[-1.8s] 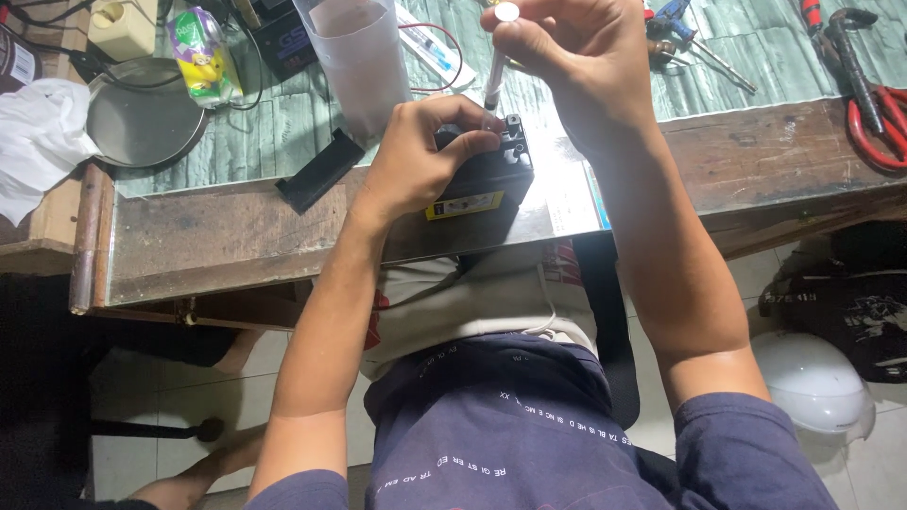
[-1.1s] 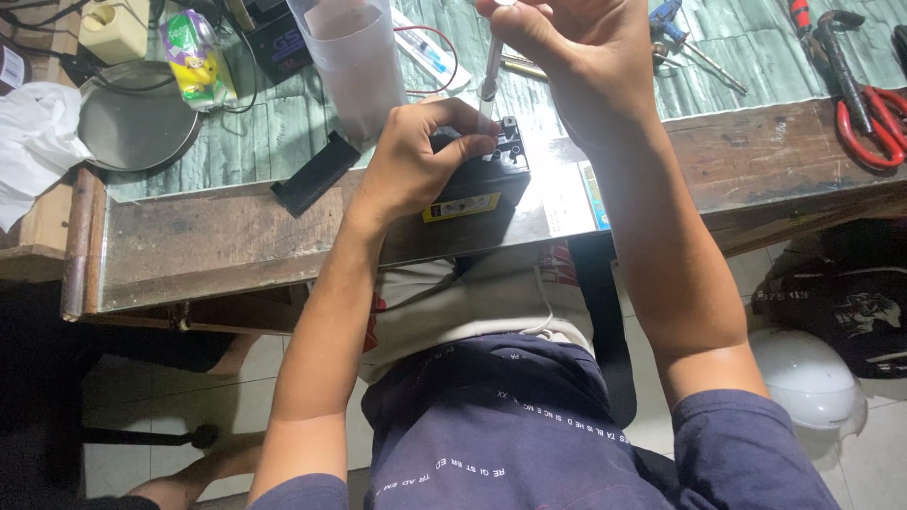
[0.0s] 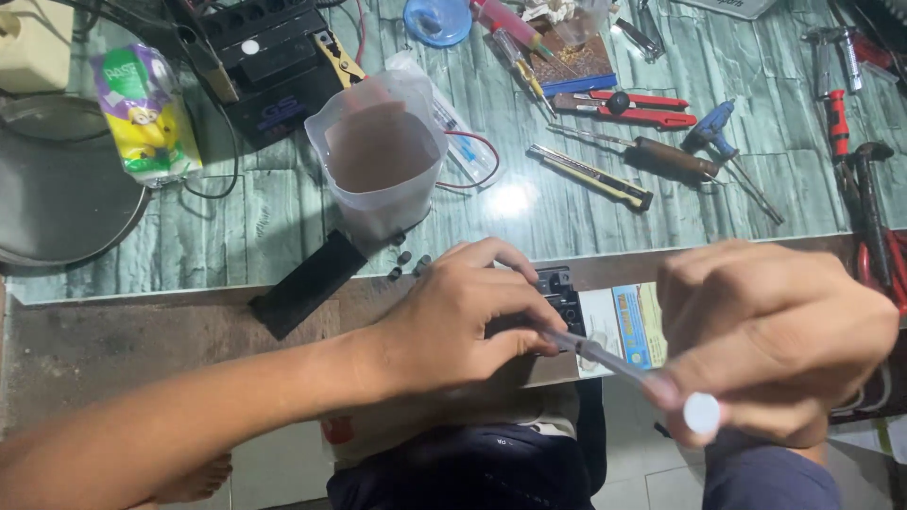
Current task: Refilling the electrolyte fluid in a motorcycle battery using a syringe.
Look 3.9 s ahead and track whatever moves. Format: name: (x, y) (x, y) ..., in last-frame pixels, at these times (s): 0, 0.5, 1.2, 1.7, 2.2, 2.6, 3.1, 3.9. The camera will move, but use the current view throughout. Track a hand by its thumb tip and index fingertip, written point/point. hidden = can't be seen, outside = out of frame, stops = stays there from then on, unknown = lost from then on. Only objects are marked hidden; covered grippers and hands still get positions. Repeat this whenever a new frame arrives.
clear syringe with blue needle hub: (607, 360) (591, 371) (593, 379) (584, 377) (569, 362) (564, 358) (577, 377) (585, 385)
small black motorcycle battery with yellow label: (546, 305) (518, 290) stops
left hand: (539, 346)/(551, 327) (526, 345)/(530, 333) stops
right hand: (701, 399)/(673, 355) (680, 395)/(747, 384) (703, 391)/(778, 395) (690, 376)/(766, 382) (631, 387)/(651, 388) (633, 372)/(624, 375) (661, 385)/(744, 373) (704, 384)/(788, 389)

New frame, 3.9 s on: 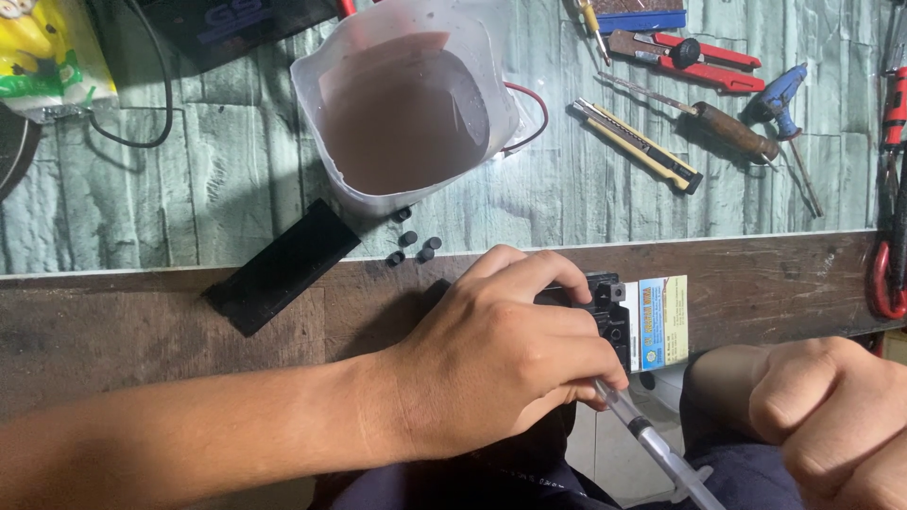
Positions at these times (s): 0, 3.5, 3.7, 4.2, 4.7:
clear syringe with blue needle hub: (658, 448) (663, 452) (641, 433) (729, 368) (795, 174)
small black motorcycle battery with yellow label: (592, 317) (602, 326) (608, 344) (612, 386) (637, 376)
left hand: (600, 407)/(609, 386) (610, 418)/(623, 393) (605, 422)/(630, 401) (628, 445)/(587, 381) (632, 422)/(581, 389)

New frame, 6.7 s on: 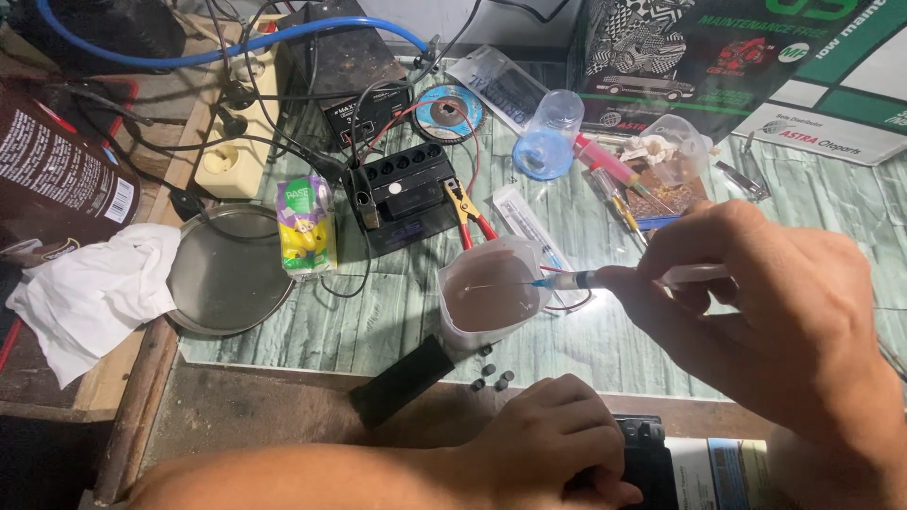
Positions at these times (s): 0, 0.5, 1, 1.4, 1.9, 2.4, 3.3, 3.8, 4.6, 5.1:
clear syringe with blue needle hub: (631, 278) (644, 270) (659, 270) (653, 277) (653, 297) (657, 299) (635, 309) (624, 306) (838, 285) (853, 297)
small black motorcycle battery with yellow label: (635, 462) (634, 461) (632, 459) (632, 461) (634, 461) (634, 462) (632, 466) (631, 465) (639, 466) (583, 452)
left hand: (632, 509)/(582, 483) (629, 507)/(582, 481) (629, 502)/(578, 482) (628, 501)/(578, 481) (627, 502)/(580, 481) (628, 503)/(576, 484) (625, 503)/(584, 478) (623, 503)/(587, 475) outside/(664, 494) outside/(619, 418)
right hand: (619, 287)/(667, 268) (644, 286)/(701, 237) (664, 277)/(721, 227) (666, 291)/(723, 239) (649, 298)/(704, 271) (647, 305)/(707, 274) (633, 297)/(696, 292) (625, 296)/(685, 291) (839, 362)/(893, 305) outside/(871, 294)

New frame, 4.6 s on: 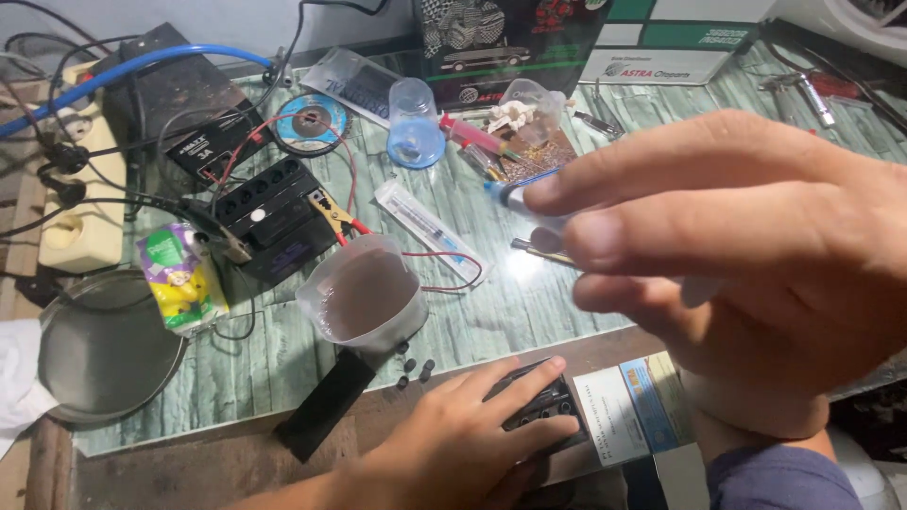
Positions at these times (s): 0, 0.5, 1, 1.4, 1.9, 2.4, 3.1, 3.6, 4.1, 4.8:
clear syringe with blue needle hub: (553, 215) (662, 211) (604, 262) (561, 301) (523, 320) (513, 333) (511, 322) (513, 326) (519, 334) (535, 338)
small black motorcycle battery with yellow label: (536, 414) (471, 423) (474, 395) (477, 388) (484, 387) (502, 428) stops
left hand: (530, 464)/(571, 431) (442, 500)/(517, 375) (514, 481)/(461, 328) (518, 473)/(438, 323) (514, 474)/(436, 316) (502, 477)/(426, 341) (547, 344)/(495, 313) (523, 356)/(482, 315) (519, 363)/(483, 327) (505, 360)/(493, 330)
right hand: (574, 283)/(590, 223) (738, 216)/(677, 204) unknown

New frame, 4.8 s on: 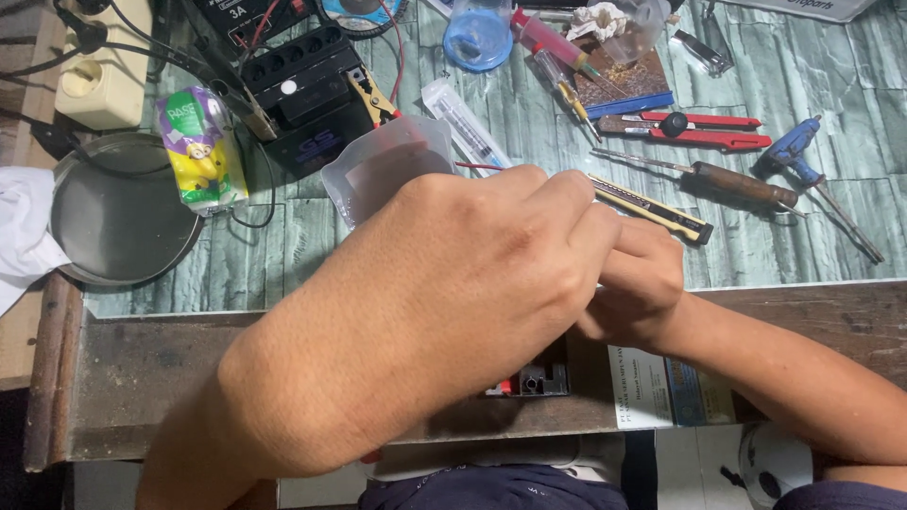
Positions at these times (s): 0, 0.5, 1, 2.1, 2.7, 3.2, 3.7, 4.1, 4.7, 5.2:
clear syringe with blue needle hub: (582, 279) (594, 284) hidden hidden hidden hidden (613, 237) (610, 228) (607, 223) (615, 228)
left hand: (550, 294)/(542, 258) (560, 268)/(543, 247) (568, 256)/(548, 230) (585, 230)/(548, 235) (603, 237)/(569, 219) (616, 228)/(582, 206) (589, 223)/(594, 184) (569, 204)/(560, 184) (537, 207)/(544, 187) (534, 217)/(560, 184)
right hand: (557, 271)/(566, 266) (563, 263)/(566, 263) (562, 256)/(565, 262) (569, 255)/(573, 259) (562, 261)/(571, 256) (556, 263)/(575, 256) (549, 260)/(557, 249) (544, 264)/(552, 252) stops

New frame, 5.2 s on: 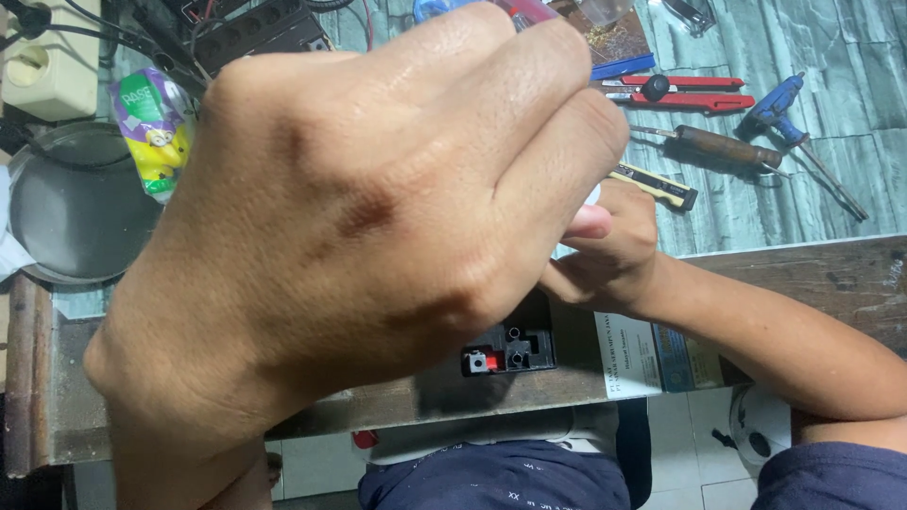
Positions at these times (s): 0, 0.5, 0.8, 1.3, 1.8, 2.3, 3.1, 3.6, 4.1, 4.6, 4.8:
clear syringe with blue needle hub: (591, 198) (587, 201) (583, 200) (638, 207) outside outside (691, 36) (673, 31) (661, 30) stops
left hand: (494, 186)/(521, 147) (520, 176)/(524, 154) (545, 173)/(537, 147) (621, 321)/(598, 82) unknown
right hand: (520, 239)/(530, 225) (517, 240)/(527, 224) (515, 244)/(525, 224) (559, 236)/(552, 211) outside outside/(540, 64) outside/(664, 129) outside/(660, 106) (712, 4)/(645, 100) outside/(645, 93) outside/(655, 98)

